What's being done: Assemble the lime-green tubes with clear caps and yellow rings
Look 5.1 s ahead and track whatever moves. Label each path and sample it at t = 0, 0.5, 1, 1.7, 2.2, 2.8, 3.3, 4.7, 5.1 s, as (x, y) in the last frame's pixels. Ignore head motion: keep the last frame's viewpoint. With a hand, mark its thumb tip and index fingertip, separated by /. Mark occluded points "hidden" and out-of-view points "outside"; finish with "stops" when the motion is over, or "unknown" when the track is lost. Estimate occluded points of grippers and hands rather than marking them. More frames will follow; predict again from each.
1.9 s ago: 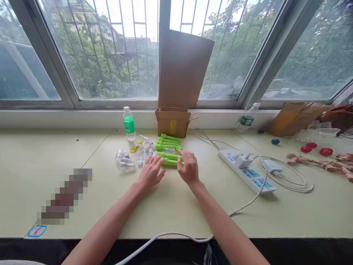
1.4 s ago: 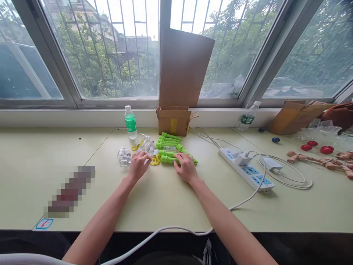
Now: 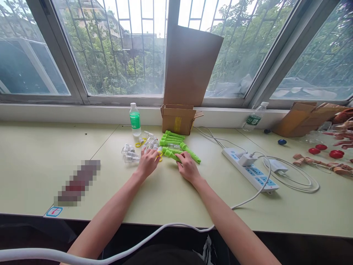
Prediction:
lime-green tube: (173, 155) (170, 159) (171, 162) (171, 161) (170, 162) (171, 162) (172, 161) (172, 162) (171, 164)
left hand: (159, 157)/(160, 157) (160, 156)/(161, 153) (163, 159)/(164, 152) stops
right hand: (179, 162)/(175, 156) (174, 165)/(169, 157) (172, 166)/(170, 157) (175, 166)/(166, 154) (174, 166)/(166, 154) (173, 166)/(167, 153) (173, 167)/(169, 152) (170, 167)/(168, 150) (168, 169)/(166, 152)

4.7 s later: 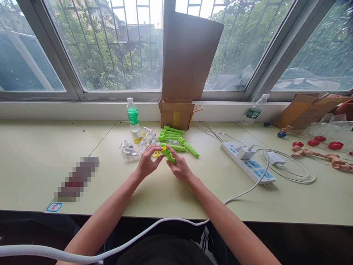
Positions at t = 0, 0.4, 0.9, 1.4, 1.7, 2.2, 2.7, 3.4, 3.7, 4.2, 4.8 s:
right hand: (169, 162)/(166, 145) (167, 164)/(165, 147) (167, 164)/(163, 148) (169, 162)/(165, 146) (167, 163)/(165, 147) (169, 162)/(168, 146) (166, 163)/(166, 148) (167, 164)/(167, 149) (166, 165)/(165, 150) (167, 164)/(164, 151) (166, 164)/(165, 154)

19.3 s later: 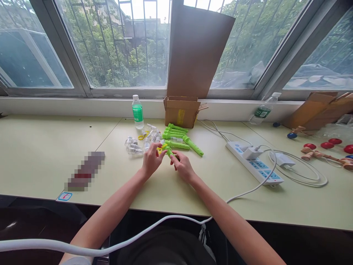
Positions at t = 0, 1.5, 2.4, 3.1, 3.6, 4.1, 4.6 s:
right hand: (171, 156)/(169, 156) (171, 156)/(168, 156) (172, 155)/(168, 155) (170, 158)/(168, 155) (171, 155)/(171, 160) (171, 155)/(174, 165) (168, 158)/(166, 155)

